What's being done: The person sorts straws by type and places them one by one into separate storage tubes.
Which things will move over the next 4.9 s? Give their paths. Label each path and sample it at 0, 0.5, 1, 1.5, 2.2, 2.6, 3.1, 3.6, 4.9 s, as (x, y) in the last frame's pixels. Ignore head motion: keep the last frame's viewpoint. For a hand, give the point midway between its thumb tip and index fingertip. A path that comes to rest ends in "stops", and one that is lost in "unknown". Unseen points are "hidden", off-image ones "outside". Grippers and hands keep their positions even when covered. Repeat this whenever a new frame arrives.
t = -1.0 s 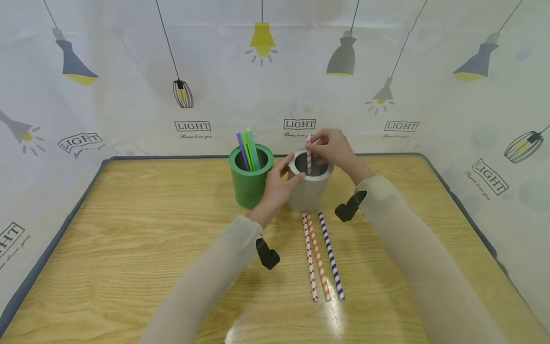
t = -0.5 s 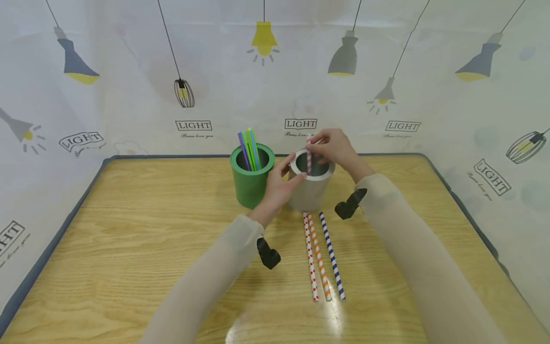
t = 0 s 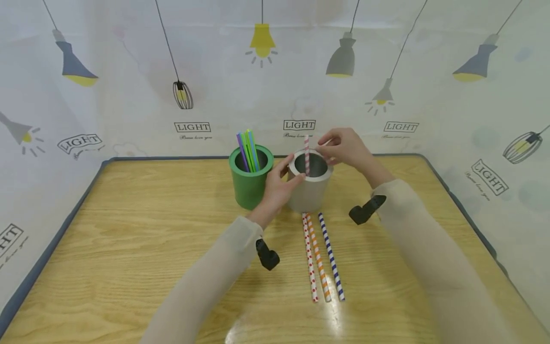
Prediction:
blue striped paper straw: (331, 256) (331, 256) (331, 256) (331, 256) (331, 255) (337, 255) (341, 244) (348, 216) (325, 124)
right hand: (316, 149) (327, 173) (328, 209) (324, 223) (321, 224) (323, 223) (332, 212) (342, 183) (324, 98)

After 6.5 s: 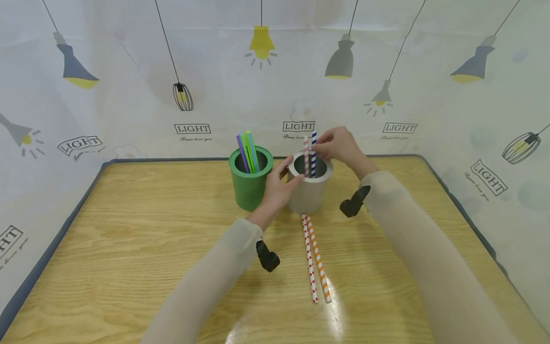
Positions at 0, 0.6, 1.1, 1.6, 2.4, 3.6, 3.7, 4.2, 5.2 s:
orange striped paper straw: (318, 259) (318, 259) (318, 259) (318, 259) (318, 259) (324, 259) (324, 258) (335, 245) (340, 179)
right hand: (313, 148) (312, 151) (326, 160) (330, 177) (315, 224) (312, 226) (313, 226) (326, 212) (338, 152)

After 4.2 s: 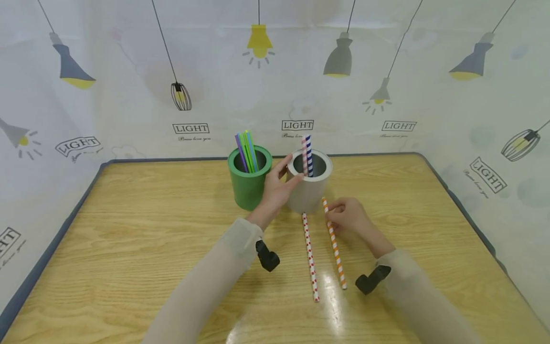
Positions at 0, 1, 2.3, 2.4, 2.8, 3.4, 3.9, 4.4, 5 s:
orange striped paper straw: (334, 244) (339, 178) (325, 124) (324, 129) (320, 149) (315, 156) (314, 158) stops
right hand: (325, 211) (337, 150) (324, 99) (323, 103) (317, 125) (316, 144) (314, 150) (316, 152) (330, 172)

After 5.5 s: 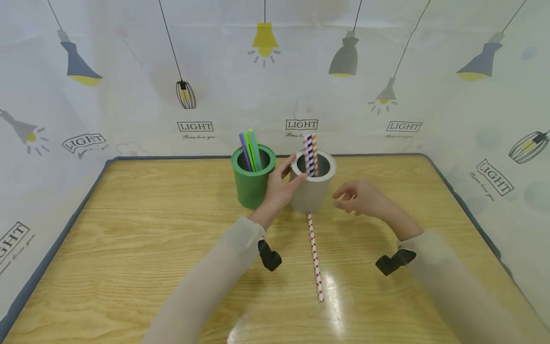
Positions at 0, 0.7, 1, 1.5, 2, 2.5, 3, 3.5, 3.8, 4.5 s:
white straw with red dots: (315, 257) (315, 257) (315, 257) (316, 257) (319, 257) (327, 249) (340, 225) (342, 198) (342, 178) (337, 122)
right hand: (332, 200) (316, 222) (311, 221) (308, 221) (309, 222) (319, 212) (333, 188) (336, 163) (336, 143) (337, 93)

